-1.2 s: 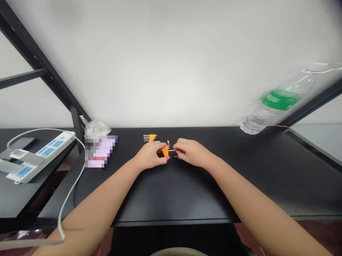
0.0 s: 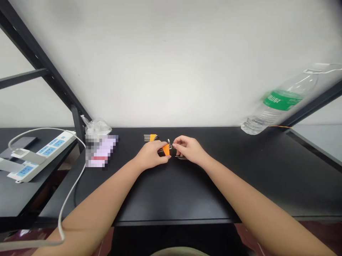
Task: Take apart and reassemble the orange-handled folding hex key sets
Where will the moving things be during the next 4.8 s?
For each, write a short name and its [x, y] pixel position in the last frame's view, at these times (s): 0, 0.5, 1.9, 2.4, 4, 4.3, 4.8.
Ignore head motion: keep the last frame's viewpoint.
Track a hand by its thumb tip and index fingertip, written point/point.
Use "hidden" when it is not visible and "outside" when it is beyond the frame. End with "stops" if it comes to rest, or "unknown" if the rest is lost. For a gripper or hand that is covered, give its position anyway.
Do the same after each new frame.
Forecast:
thin silver hex key: hidden hidden [178, 156] [174, 152] [170, 144] [170, 148] [177, 146]
right hand: [173, 147]/[173, 147] [171, 153]/[171, 153] [185, 158]/[185, 158] [181, 156]/[180, 155] [176, 141]/[176, 143] [170, 148]/[173, 153] [176, 148]/[177, 150]

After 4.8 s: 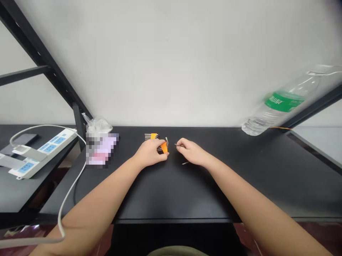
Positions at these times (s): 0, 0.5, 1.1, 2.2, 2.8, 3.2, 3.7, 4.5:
thin silver hex key: [177, 145] [171, 150] [171, 147] [167, 146] hidden hidden hidden hidden
right hand: [177, 148]/[177, 149] [174, 150]/[171, 153] [174, 150]/[170, 144] [171, 151]/[162, 138] [180, 149]/[177, 146] [190, 164]/[189, 167] [184, 157]/[183, 158] [179, 152]/[178, 157]

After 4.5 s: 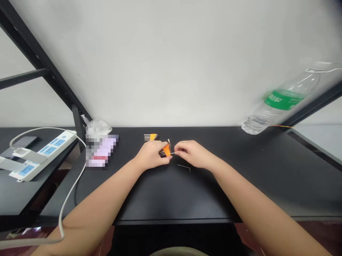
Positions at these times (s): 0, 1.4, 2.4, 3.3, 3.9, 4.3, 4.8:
orange hex key holder: [167, 150] [162, 147] [166, 147] [166, 146] [166, 148] [166, 148] [180, 148]
tiny silver hex key: [184, 166] [181, 165] [173, 151] [171, 149] [168, 151] hidden hidden
left hand: [170, 157]/[164, 154] [167, 153]/[161, 151] [169, 155]/[167, 147] [168, 153]/[169, 143] [171, 155]/[169, 150] [170, 156]/[169, 153] [154, 144]/[162, 136]
right hand: [179, 152]/[178, 157] [186, 167]/[187, 165] [180, 153]/[181, 158] [173, 149]/[174, 149] [171, 151]/[173, 151] [171, 153]/[173, 153] [181, 144]/[183, 143]

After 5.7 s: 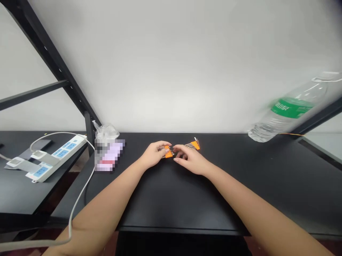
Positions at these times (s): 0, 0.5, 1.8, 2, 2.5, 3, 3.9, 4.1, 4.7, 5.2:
orange hex key holder: [168, 152] [170, 154] [172, 159] [171, 159] [164, 157] [165, 155] stops
bunch of silver hex keys: [172, 151] [174, 154] [176, 158] [177, 158] [178, 158] [180, 159] [181, 157] [181, 158] [183, 158] [180, 158]
left hand: [169, 150]/[171, 146] [171, 153]/[173, 147] [173, 164]/[170, 163] [172, 164]/[169, 164] [165, 163]/[168, 155] [165, 160]/[169, 151] stops
right hand: [177, 158]/[174, 150] [175, 162]/[173, 153] [180, 156]/[181, 157] [181, 154]/[182, 156] [184, 153]/[185, 154] [189, 159]/[195, 163] [191, 159]/[188, 158] [187, 156]/[181, 151] [191, 152]/[187, 154] [193, 154]/[186, 156]

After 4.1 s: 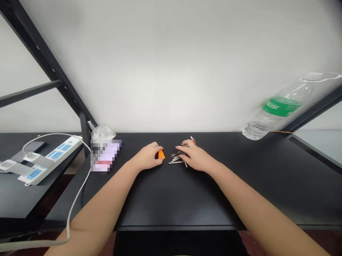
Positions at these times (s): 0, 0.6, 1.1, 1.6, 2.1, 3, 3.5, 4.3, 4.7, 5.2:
orange hex key holder: [161, 154] [161, 154] [162, 154] [162, 154] [163, 150] [168, 151] [169, 154] [163, 150] stops
large silver hex key: [178, 162] [178, 162] [178, 162] [178, 162] [177, 168] [176, 155] [171, 160] hidden hidden hidden
left hand: [162, 159]/[165, 150] [162, 159]/[165, 150] [162, 159]/[165, 150] [162, 159]/[165, 150] [164, 155]/[166, 144] [171, 158]/[172, 145] [170, 160]/[175, 146] [163, 156]/[168, 147] [163, 157]/[168, 147] [167, 158]/[171, 149]
right hand: [183, 155]/[178, 150] [188, 151]/[184, 153] [189, 153]/[183, 155] [190, 155]/[185, 156] [188, 169]/[187, 169] [181, 155]/[176, 157] [172, 160]/[173, 158] [182, 158]/[181, 160] [184, 159]/[184, 162] [180, 156]/[178, 160]

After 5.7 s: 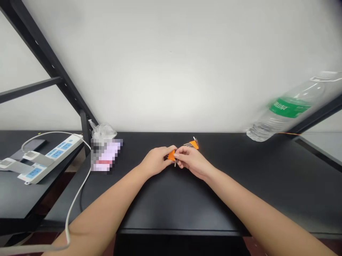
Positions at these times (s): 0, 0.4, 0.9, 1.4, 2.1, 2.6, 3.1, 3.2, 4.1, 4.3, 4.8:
left hand: [173, 161]/[176, 156] [174, 159]/[176, 152] [172, 159]/[176, 152] [168, 158]/[170, 147] [171, 160]/[173, 152] [172, 160]/[173, 152] [175, 163]/[175, 157] [173, 161]/[175, 157] [171, 158]/[174, 149] stops
right hand: [176, 154]/[178, 155] [176, 157]/[176, 155] [173, 156]/[177, 158] [186, 160]/[186, 161] [185, 156]/[183, 159] [186, 154]/[183, 156] [178, 157]/[179, 157] [178, 155]/[179, 154] [187, 158]/[185, 158] [188, 158]/[186, 158] [191, 161]/[190, 163]

